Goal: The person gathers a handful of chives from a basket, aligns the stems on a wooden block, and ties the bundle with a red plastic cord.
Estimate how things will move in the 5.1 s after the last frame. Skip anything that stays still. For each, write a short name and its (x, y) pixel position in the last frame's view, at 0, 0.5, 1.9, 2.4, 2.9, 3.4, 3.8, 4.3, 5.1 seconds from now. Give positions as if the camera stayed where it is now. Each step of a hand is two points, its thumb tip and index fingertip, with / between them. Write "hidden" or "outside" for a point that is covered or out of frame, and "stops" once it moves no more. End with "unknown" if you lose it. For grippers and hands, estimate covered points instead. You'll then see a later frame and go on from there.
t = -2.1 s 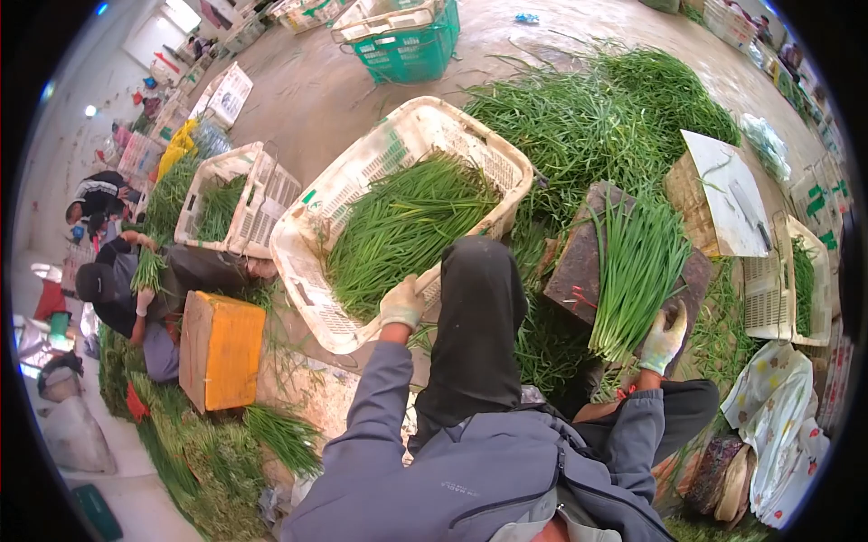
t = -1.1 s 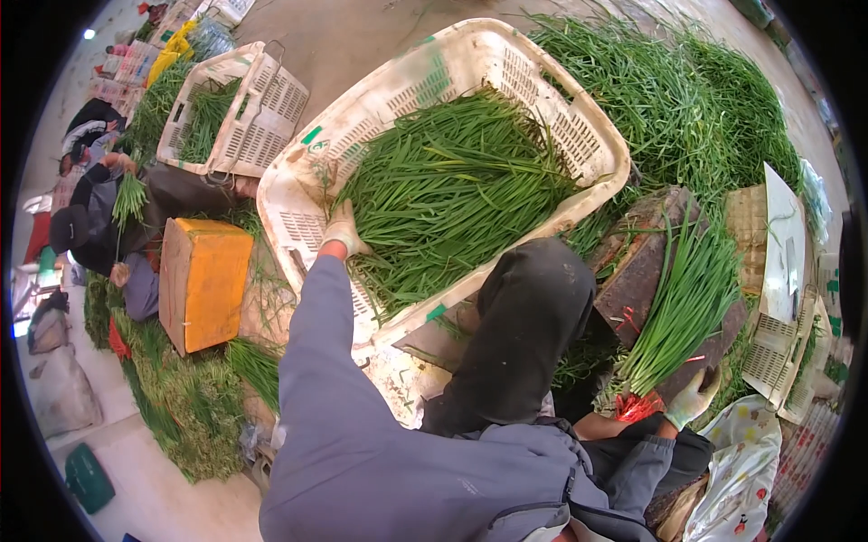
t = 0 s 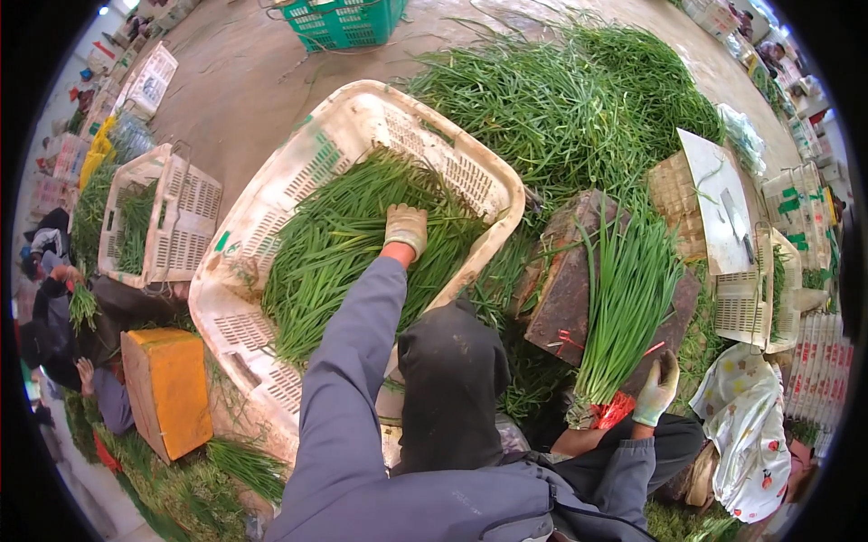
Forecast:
bunch of green chives: (400, 233) (412, 228) (379, 242) outside hidden outside (478, 398) (566, 527) (480, 360)
left hand: (423, 224)/(422, 209) (433, 241)/(428, 227) (332, 223)/(303, 214) (388, 297)/(560, 264) (411, 319)/(486, 254) (482, 246)/(484, 192) (388, 179)/(395, 182) (395, 286)/(424, 278) (268, 223)/(303, 192)
right hand: (658, 363)/(669, 351) (651, 355)/(662, 342) (466, 165)/(468, 135) (533, 180)/(572, 110) outside (521, 432)/(565, 411) (528, 448)/(520, 422) (572, 394)/(563, 332) (596, 354)/(588, 317)

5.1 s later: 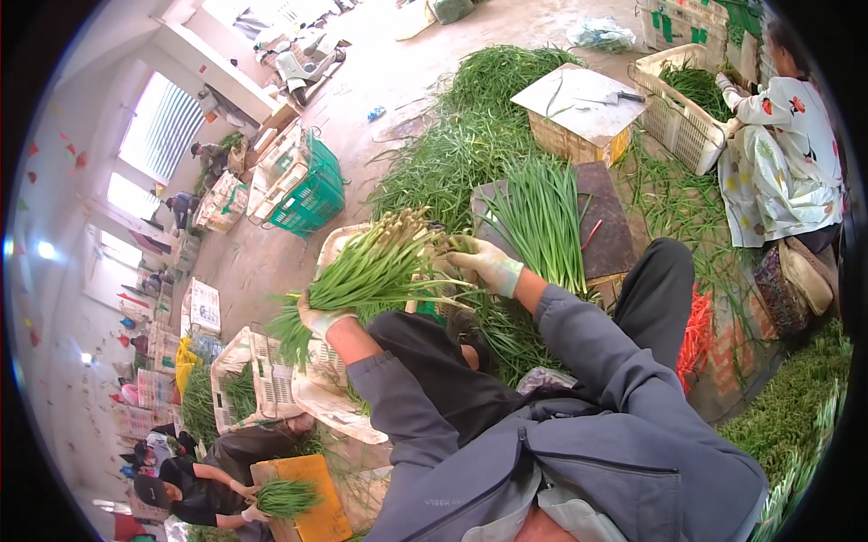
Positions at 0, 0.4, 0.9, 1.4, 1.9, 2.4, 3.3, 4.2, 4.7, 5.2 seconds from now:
bunch of green chives: (359, 274) (359, 283) (387, 293) (391, 299) (382, 299) (381, 295) (386, 305) (375, 283) (379, 280) (397, 250)
left hand: (300, 291)/(309, 277) (308, 298)/(317, 280) (328, 282)/(329, 253) (340, 286)/(339, 254) (322, 287)/(322, 275) (325, 286)/(325, 281) (335, 289)/(332, 250) (346, 270)/(337, 243) (349, 263)/(353, 255) (426, 249)/(412, 229)
right hand: (449, 252)/(442, 243) (514, 236)/(503, 240) (454, 260)/(445, 278) (459, 287)/(452, 289) (541, 255)/(528, 257) (469, 297)/(464, 281) (440, 290)/(430, 272) (446, 320)/(438, 314) (534, 352)/(533, 344) (413, 245)/(415, 234)

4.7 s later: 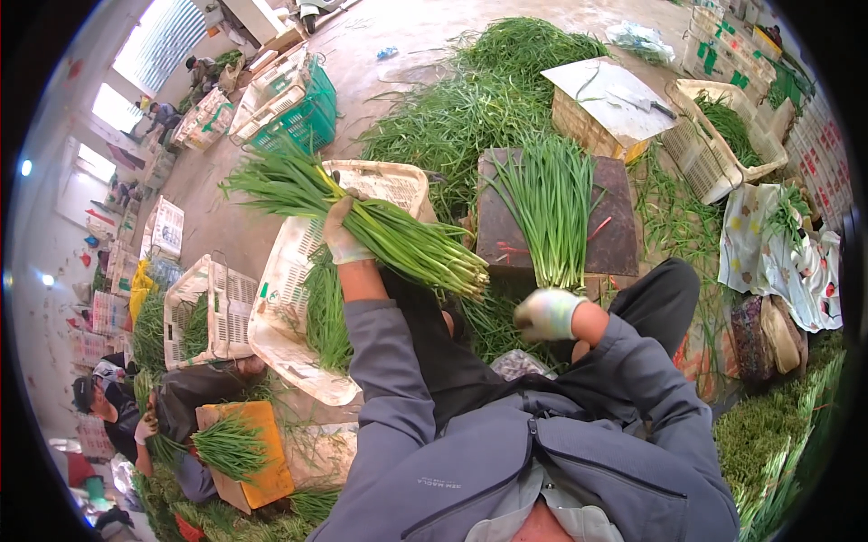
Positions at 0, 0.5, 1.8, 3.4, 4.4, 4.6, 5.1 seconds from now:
bunch of green chives: (373, 224) (405, 195) (422, 190) (375, 218) (359, 231) (352, 230) (348, 220)
left hand: (343, 198)/(350, 190) (438, 200)/(425, 175) (449, 202)/(439, 177) (318, 192)/(333, 188) (300, 192)/(304, 154) (295, 196)/(297, 161) (305, 181)/(315, 181)
right hand: (526, 336)/(525, 327) (427, 193)/(430, 181) (448, 202)/(449, 180) (661, 203)/(650, 206) (514, 294)/(510, 285) (500, 288)/(493, 275) (501, 296)/(487, 278)

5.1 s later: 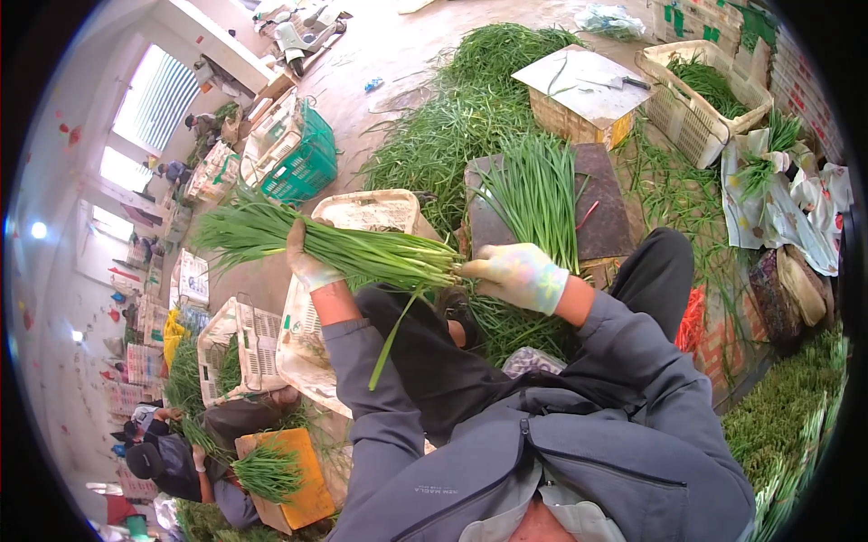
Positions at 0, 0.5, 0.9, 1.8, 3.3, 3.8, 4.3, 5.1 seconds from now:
bunch of green chives: (339, 248) (335, 244) (346, 237) (358, 230) (372, 232) (378, 230) (380, 214) (368, 269)
left hand: (297, 219)/(305, 218) (289, 224)/(300, 220) (295, 222)/(308, 214) (292, 231)/(307, 219) (328, 221)/(340, 214) (316, 239)/(332, 225) (312, 238)/(323, 219) (293, 257)/(291, 220)
right hand: (485, 294)/(469, 280) (464, 301)/(467, 281) (440, 242)/(438, 252) (438, 242)/(438, 233) (435, 236)/(436, 232) (529, 188)/(523, 180) (437, 249)/(433, 242) (491, 232)/(485, 230)

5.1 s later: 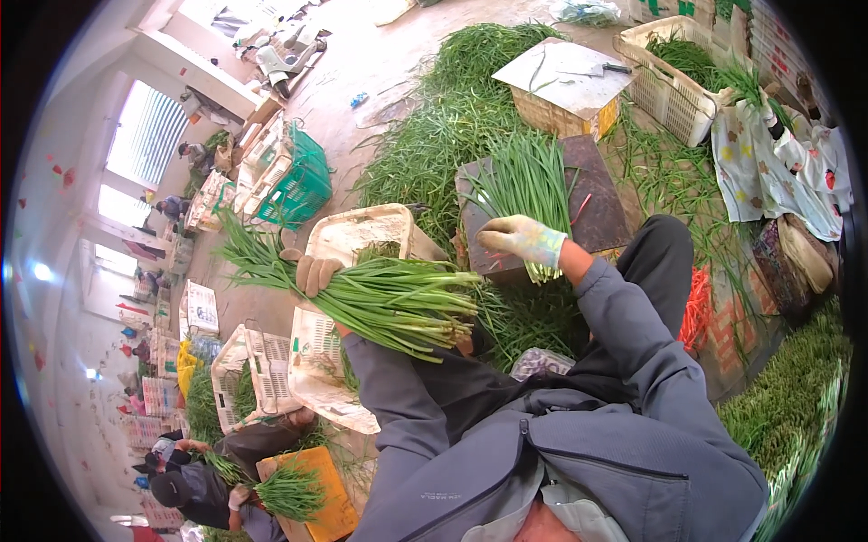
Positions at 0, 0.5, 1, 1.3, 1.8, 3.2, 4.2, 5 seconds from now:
bunch of green chives: (364, 291) (394, 276) (373, 306) (370, 317) (367, 342) (404, 279) (411, 296) (409, 295)
left hand: (290, 287)/(284, 252) (340, 274)/(343, 228) (302, 319)/(289, 273) (300, 336)/(283, 284) (303, 356)/(284, 306) (439, 298)/(451, 285) (434, 317)/(447, 288) (452, 309)/(459, 292)
right hand: (481, 241)/(476, 239) (450, 263)/(441, 263) (488, 280)/(481, 271) (469, 296)/(462, 294) (472, 295)/(459, 272) (452, 292)/(454, 283) (445, 282)/(448, 254) (499, 300)/(499, 294)

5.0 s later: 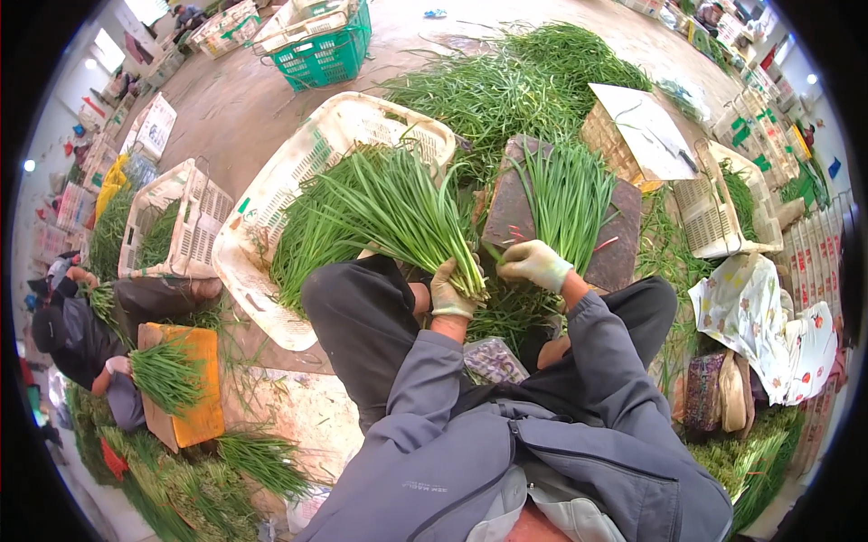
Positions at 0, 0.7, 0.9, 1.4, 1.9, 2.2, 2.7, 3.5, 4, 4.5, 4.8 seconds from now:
bunch of green chives: (414, 220) (413, 218) (413, 221) (419, 220) (416, 220) (419, 220) (416, 221) (414, 219) (432, 224) (407, 222) (395, 230)
left hand: (452, 259)/(466, 246) (442, 255)/(458, 246) (447, 256)/(460, 246) (439, 252)/(448, 243) (436, 251)/(449, 238) (439, 249)/(452, 237) (439, 246)/(453, 236) (442, 249)/(464, 238) (463, 253)/(473, 245) (435, 239)/(443, 235) (440, 241)/(449, 240)
right hand: (507, 278)/(507, 272) (461, 244)/(461, 238) (488, 250)/(486, 246) (501, 287)/(506, 274) (487, 299)/(481, 303) (502, 308)/(496, 317) (588, 328)/(578, 325) (465, 239)/(465, 240) (471, 283)/(477, 295) (468, 286)/(480, 252) (502, 304)/(514, 275)

